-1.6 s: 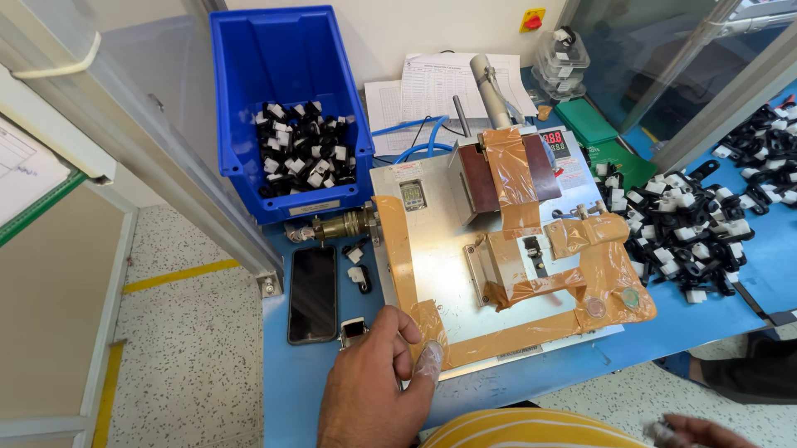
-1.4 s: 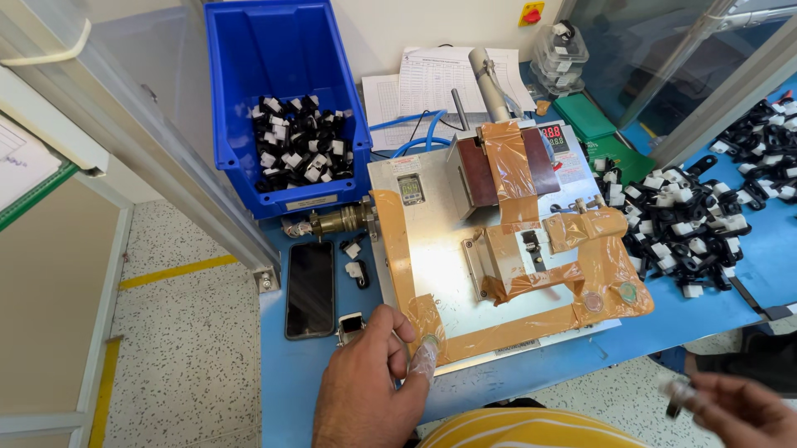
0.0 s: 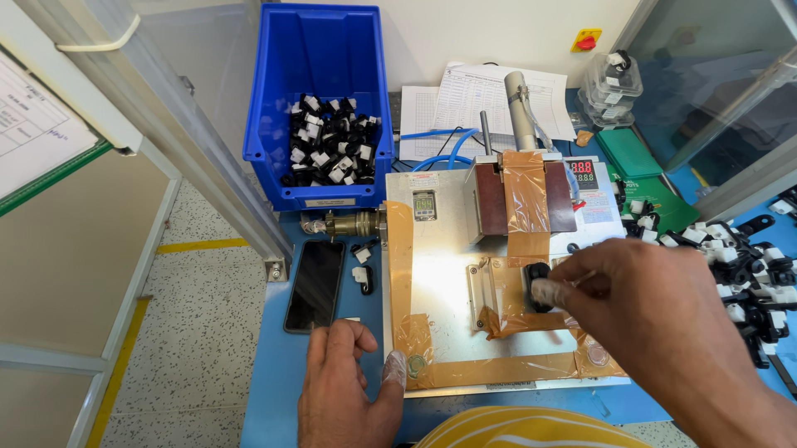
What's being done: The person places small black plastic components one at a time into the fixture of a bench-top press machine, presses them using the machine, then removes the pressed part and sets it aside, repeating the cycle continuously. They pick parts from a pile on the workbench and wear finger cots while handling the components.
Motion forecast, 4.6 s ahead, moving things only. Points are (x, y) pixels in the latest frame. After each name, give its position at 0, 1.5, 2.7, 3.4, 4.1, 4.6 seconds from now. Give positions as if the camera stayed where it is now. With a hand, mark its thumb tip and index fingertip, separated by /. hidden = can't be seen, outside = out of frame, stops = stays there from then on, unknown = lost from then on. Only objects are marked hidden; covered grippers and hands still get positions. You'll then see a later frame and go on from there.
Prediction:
left hand: (402, 363)/(368, 340) (419, 366)/(380, 340) (428, 367)/(387, 343) (435, 353)/(394, 330) (439, 365)/(401, 340) (451, 360)/(414, 336)
right hand: (552, 298)/(563, 284) (570, 386)/(546, 321) (622, 370)/(645, 359) (619, 361)/(657, 381) (617, 357)/(660, 382) (615, 354)/(656, 376)

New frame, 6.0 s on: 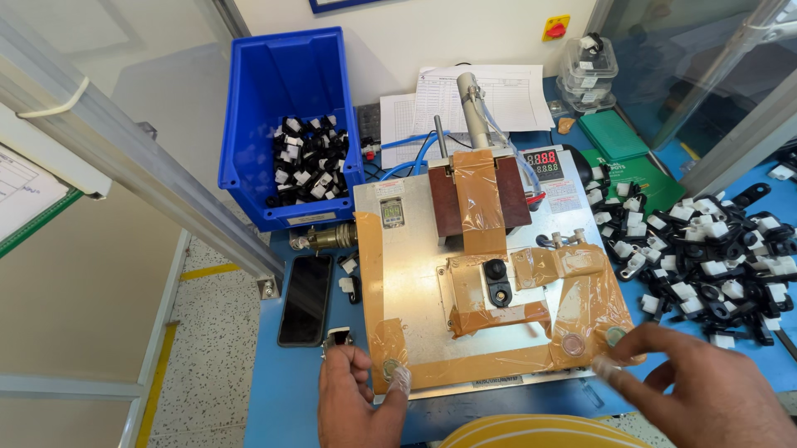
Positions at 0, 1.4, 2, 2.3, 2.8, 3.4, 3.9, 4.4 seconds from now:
left hand: (403, 380)/(366, 360) (409, 363)/(366, 352) (417, 365)/(377, 357) (419, 362)/(380, 352) (423, 360)/(383, 344) (421, 362)/(383, 348) (413, 360)/(378, 354) (383, 373)/(346, 367)
right hand: (605, 383)/(631, 367) (630, 344)/(647, 356) (622, 340)/(652, 361) (616, 340)/(653, 357) (610, 341)/(654, 357) (611, 340)/(652, 358) (603, 375)/(603, 343) (581, 357)/(578, 334)

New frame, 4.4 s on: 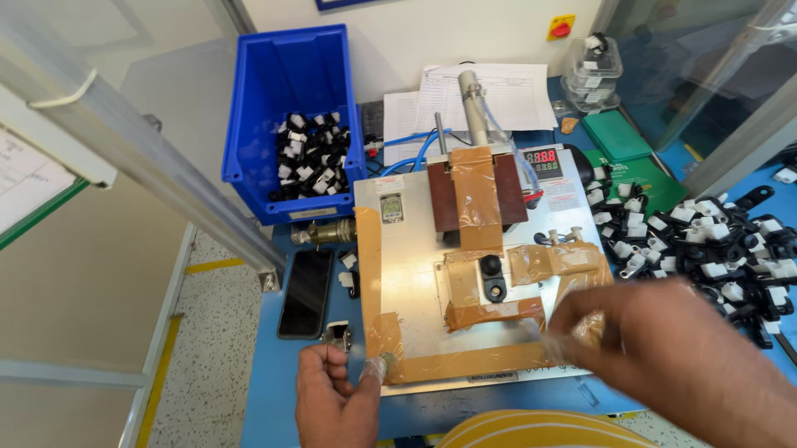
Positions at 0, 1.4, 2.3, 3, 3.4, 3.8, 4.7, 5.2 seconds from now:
black and white plastic component: (493, 279) (558, 251) hidden hidden hidden hidden (491, 281) (492, 282)
left hand: (379, 366)/(343, 359) (359, 367)/(326, 354) (380, 366)/(343, 354) (396, 364)/(355, 351) (395, 362)/(352, 348) (396, 363)/(356, 347) (394, 363)/(354, 342) (394, 363)/(356, 352)
right hand: (574, 354)/(572, 331) (566, 264)/(575, 230) (613, 445)/(567, 341) outside/(574, 340) outside/(574, 340) outside/(570, 339) (481, 266)/(484, 251) (478, 269)/(481, 250)

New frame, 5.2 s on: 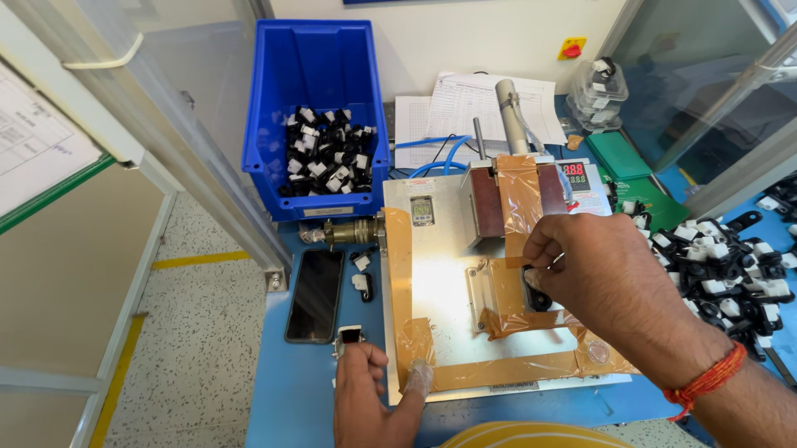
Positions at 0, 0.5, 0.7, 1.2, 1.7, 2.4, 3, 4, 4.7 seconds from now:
left hand: (424, 370)/(383, 358) (414, 378)/(374, 356) (410, 371)/(367, 354) (419, 359)/(382, 345) (441, 350)/(400, 332) (491, 335)/(447, 319) (548, 270)/(500, 233) (541, 278)/(494, 234) (541, 278)/(495, 239)
right hand: (527, 276)/(529, 257) (533, 283)/(540, 264) (649, 329)/(675, 319) (634, 354)/(650, 359) (622, 355)/(643, 355) (626, 354)/(647, 350) (662, 361)/(668, 363) (656, 338)/(651, 310) (651, 341)/(646, 315)

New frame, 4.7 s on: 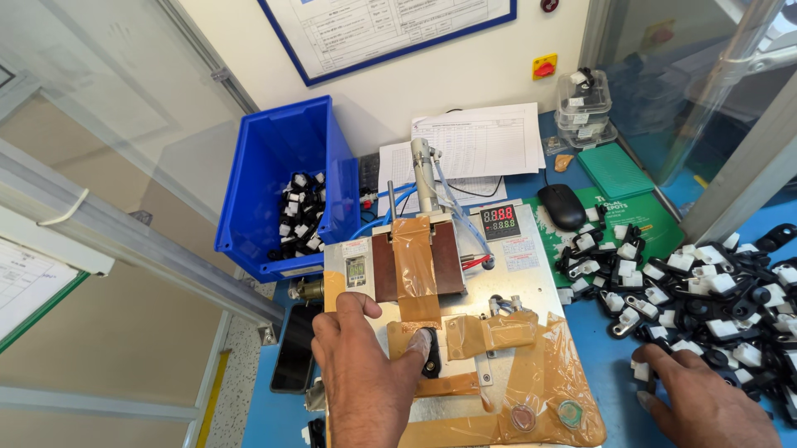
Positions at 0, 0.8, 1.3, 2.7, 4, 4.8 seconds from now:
black and white plastic component: (430, 353) (419, 356) (397, 361) (121, 276) hidden hidden
black and white plastic component: (644, 373) outside outside (424, 356) (464, 378) (420, 344)
left hand: (426, 343)/(373, 308) (415, 346)/(379, 309) (386, 371)/(365, 345) (122, 302)/(93, 286) (338, 431)/(309, 418) (348, 430)/(313, 425)
right hand: (641, 398)/(641, 364) outside/(591, 413) outside/(605, 418) (414, 362)/(437, 346) (446, 385)/(476, 366) (408, 373)/(410, 277)

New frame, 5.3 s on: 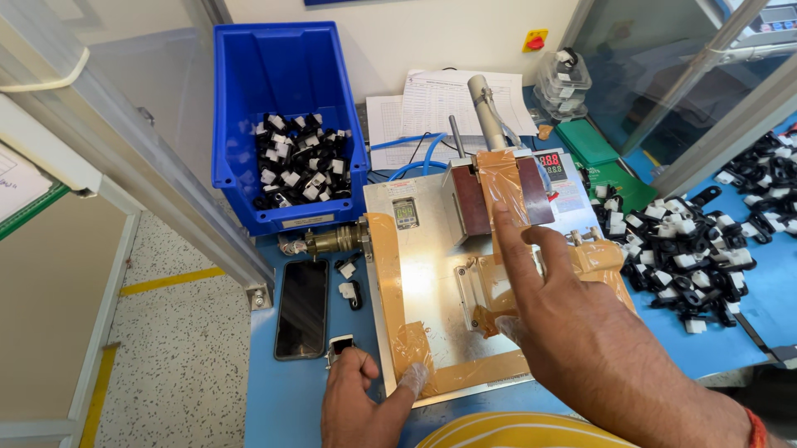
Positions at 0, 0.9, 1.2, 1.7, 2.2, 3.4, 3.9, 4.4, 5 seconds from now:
left hand: (421, 375)/(373, 375) (415, 358)/(374, 359) (423, 340)/(388, 340) (450, 353)/(416, 348) (471, 359)/(440, 355) (422, 375)/(383, 374) (422, 370)/(372, 363) (393, 348)/(351, 356) (399, 346)/(359, 347)
right hand: (510, 328)/(512, 206) (636, 335)/(643, 348) (624, 336)/(641, 345) (612, 332)/(639, 341) (613, 331)/(637, 334) (606, 307)/(667, 271) (547, 286)/(568, 246) (564, 298)/(618, 272) (630, 330)/(648, 340)

